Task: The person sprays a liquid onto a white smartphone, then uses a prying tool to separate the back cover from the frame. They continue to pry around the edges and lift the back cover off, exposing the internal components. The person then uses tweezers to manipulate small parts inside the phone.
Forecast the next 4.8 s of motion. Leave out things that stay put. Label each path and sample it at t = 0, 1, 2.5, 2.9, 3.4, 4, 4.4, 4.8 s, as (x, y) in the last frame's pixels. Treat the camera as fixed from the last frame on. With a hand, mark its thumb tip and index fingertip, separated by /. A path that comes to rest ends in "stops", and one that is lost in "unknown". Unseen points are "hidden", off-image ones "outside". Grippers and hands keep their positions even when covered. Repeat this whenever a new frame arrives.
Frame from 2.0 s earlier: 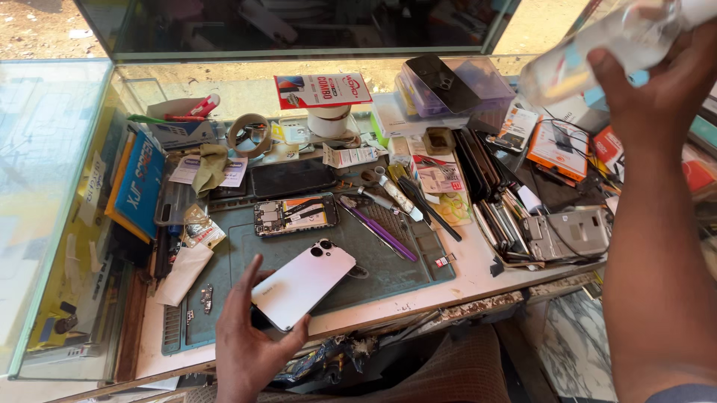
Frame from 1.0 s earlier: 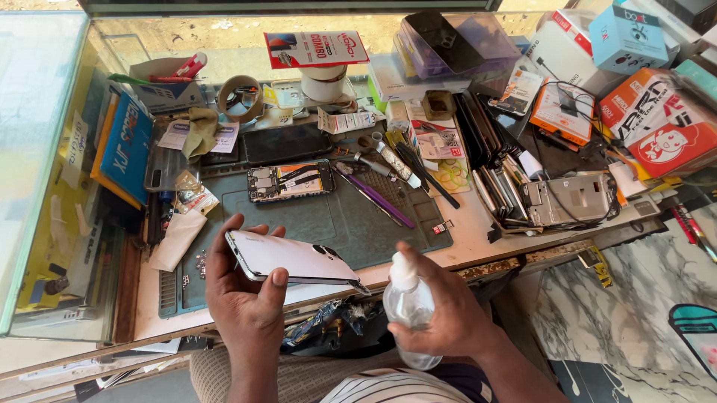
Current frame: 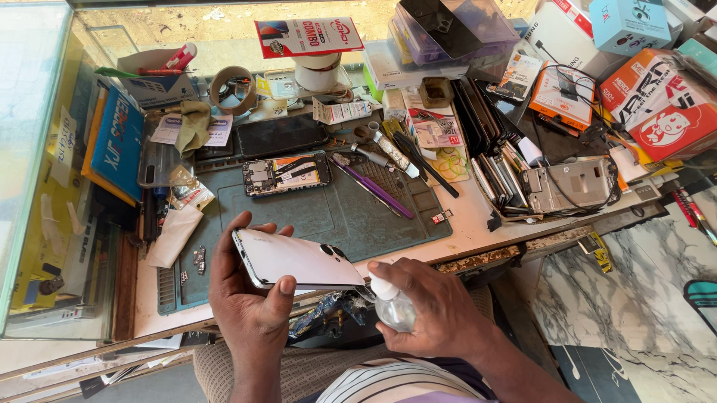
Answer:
white smartphone: (297, 261) (276, 266) (301, 273) (311, 305) (347, 335) (352, 363) (358, 363) (364, 366)
clear spray bottle: (391, 302) (525, 139) (507, 209) stops
thin metal prying tool: (364, 293) (351, 279) (364, 262) (373, 271) (391, 285) (380, 332) (386, 333) (392, 336)
left hand: (295, 274)/(246, 219) (272, 282)/(220, 236) (316, 298)/(257, 259) (330, 342)/(275, 313) (340, 369)/(278, 295) (386, 360)/(341, 296) (390, 358)/(349, 306) (395, 361)/(353, 310)
right hand: (386, 328)/(379, 264) (500, 151)/(576, 69) (364, 272)/(367, 263) (375, 280)/(378, 273) (377, 315)/(365, 311) (381, 340)/(395, 363) (389, 338)/(397, 367) (399, 341)/(400, 367)

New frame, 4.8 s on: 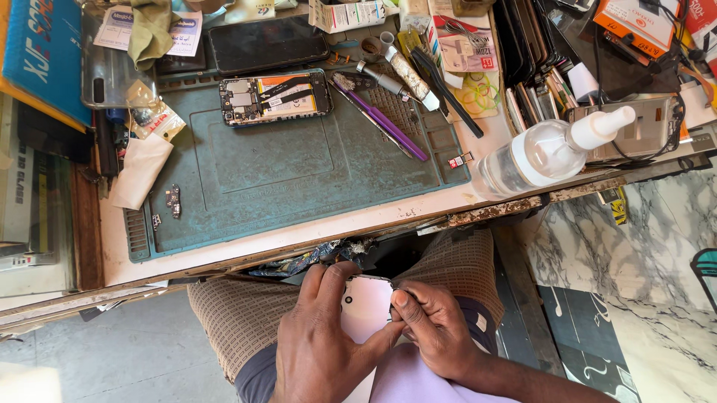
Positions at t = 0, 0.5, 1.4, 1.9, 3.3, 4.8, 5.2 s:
thin metal prying tool: (394, 291) (397, 289) (401, 296) (404, 297) (404, 305) (394, 291) (391, 286)
left hand: (399, 324)/(353, 266) (399, 321)/(354, 263) (398, 322)/(359, 265) (399, 321)/(361, 273) (399, 330)/(361, 277) (407, 324)/(364, 291) (406, 323)/(364, 291)
right hand: (402, 297)/(401, 323) (403, 295)/(399, 321) (407, 301)/(416, 322) (408, 300)/(418, 317) (406, 310)/(420, 323) (396, 296)/(423, 297) (394, 293)/(415, 295)

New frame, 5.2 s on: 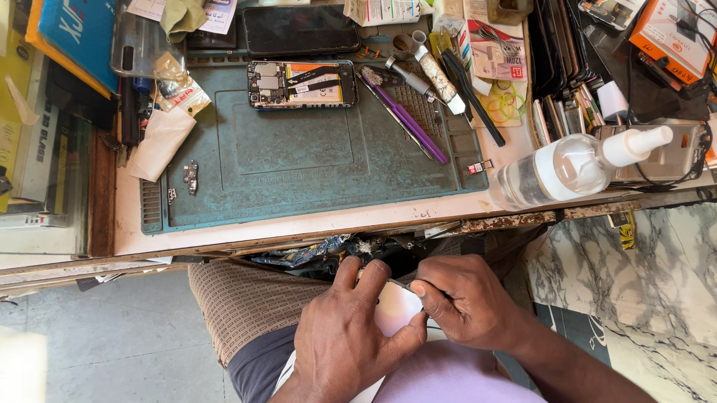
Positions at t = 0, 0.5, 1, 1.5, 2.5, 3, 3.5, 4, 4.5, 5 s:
white smartphone: (392, 318) (393, 315) (396, 315) (410, 316) (410, 314) (407, 317) (377, 319) (367, 337) (359, 325) (351, 315)
thin metal prying tool: (410, 282) (416, 282) (419, 287) (408, 279) (400, 278) (418, 280) (391, 245) (401, 294) (405, 299) (383, 330)
left hand: (422, 320)/(380, 284) (425, 319)/(384, 277) (426, 319)/(386, 268) (441, 326)/(386, 282) (430, 317)/(386, 276) (442, 332)/(380, 270) (426, 302)/(372, 243) (402, 317)/(365, 253) (377, 282)/(348, 233) (357, 285)/(323, 244)
right hand: (414, 289)/(433, 294) (422, 283)/(440, 299) (425, 293)/(450, 301) (419, 288)/(444, 293) (400, 276)/(426, 279) (421, 276)/(440, 288) (444, 299)/(411, 258) (401, 289)/(413, 295) (422, 303)/(430, 292) (379, 348)/(370, 325)

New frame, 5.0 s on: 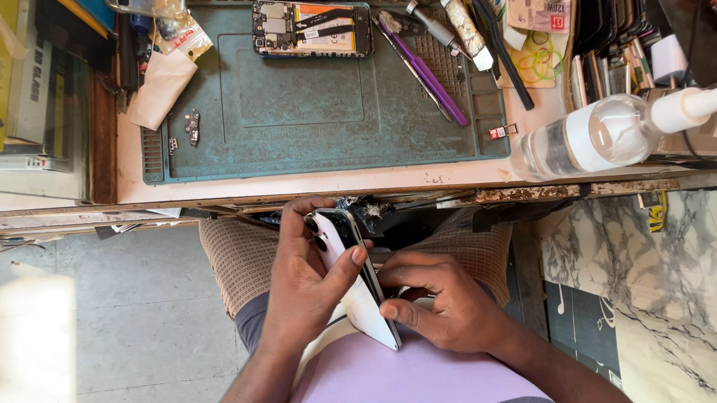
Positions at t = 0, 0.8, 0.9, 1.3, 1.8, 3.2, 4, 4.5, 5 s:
white smartphone: (355, 279) (340, 286) (340, 285) (321, 261) (318, 224) (320, 84) (313, 76) (306, 80) (307, 80)
thin metal prying tool: (388, 297) (378, 313) (377, 310) (404, 286) (408, 269) (406, 145) (384, 139) (374, 140) (369, 145)
left hand: (363, 249)/(330, 205) (363, 313)/(297, 204) (362, 309)/(297, 201) (345, 280)/(254, 191) (353, 244)/(236, 167) (355, 103)/(232, 26) (338, 83)/(227, 22) (322, 76)/(215, 30) (323, 78)/(218, 31)
right hand: (382, 314)/(374, 291) (374, 325)/(374, 305) (373, 326)/(373, 303) (415, 282)/(397, 256) (414, 277)/(417, 259) (407, 155)/(411, 144) (376, 148)/(389, 152) (372, 148)/(380, 145) (367, 151)/(370, 141)

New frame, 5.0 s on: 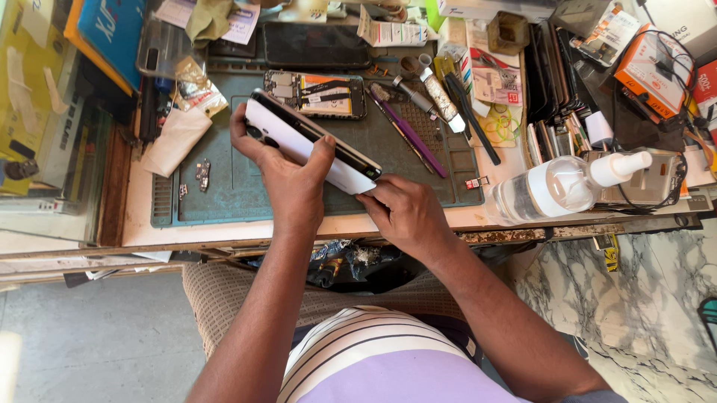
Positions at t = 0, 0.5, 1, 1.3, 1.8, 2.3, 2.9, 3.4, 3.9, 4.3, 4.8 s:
white smartphone: (313, 142) (301, 151) (324, 162) (328, 164) (340, 162) (346, 160) (353, 154) (395, 145) (320, 112) (311, 109) (330, 111)
thin metal prying tool: (364, 194) (384, 202) (403, 194) hidden hidden hidden hidden hidden (373, 147) (369, 161) (372, 166)
left hand: (326, 141)/(240, 105) (296, 146)/(255, 116) (313, 159)/(278, 123) (318, 169)/(288, 125) (321, 166)/(300, 120) (323, 174)/(313, 133) (323, 161)/(284, 128) (402, 191)/(390, 77) (363, 127)/(269, 44) (349, 125)/(246, 51) (367, 130)/(281, 52)
right hand: (362, 199)/(364, 190) (372, 203)/(377, 193) (391, 201)/(390, 170) (392, 197)/(397, 174) (400, 188)/(408, 171) (409, 180)/(414, 160) (402, 195)/(407, 172) (428, 145)/(419, 122) (381, 157)/(383, 143) (375, 170)/(375, 159) (377, 174)/(381, 165)

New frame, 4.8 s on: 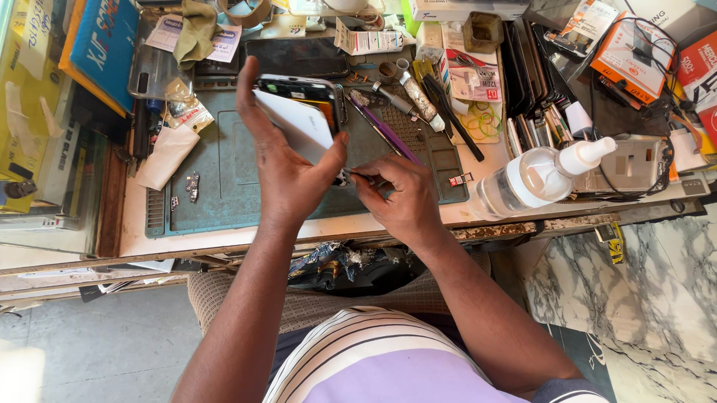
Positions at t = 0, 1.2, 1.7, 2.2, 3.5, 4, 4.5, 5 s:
white smartphone: (301, 123) (330, 129) (332, 131) (325, 133) (280, 89) (315, 90) (321, 95) (322, 99)
clear spray bottle: (537, 179) (537, 179) (537, 179) (537, 179) (543, 189) (458, 257) (421, 237) (415, 238)
thin metal prying tool: (350, 174) hidden hidden hidden (367, 149) (418, 148) (416, 159) (413, 160)
left hand: (341, 139)/(248, 71) (358, 159)/(301, 110) (359, 159)/(302, 111) (357, 158)/(295, 112) (324, 76)/(259, 80) (333, 82)/(279, 72) (353, 94)/(291, 87) (349, 100)/(292, 88)
right hand: (355, 181)/(358, 172) (354, 195)/(364, 190) (356, 194)/(360, 189) (353, 197)/(361, 192) (506, 186)/(647, 137) (474, 267)/(531, 132) (385, 229)/(434, 158) (382, 230)/(423, 156)

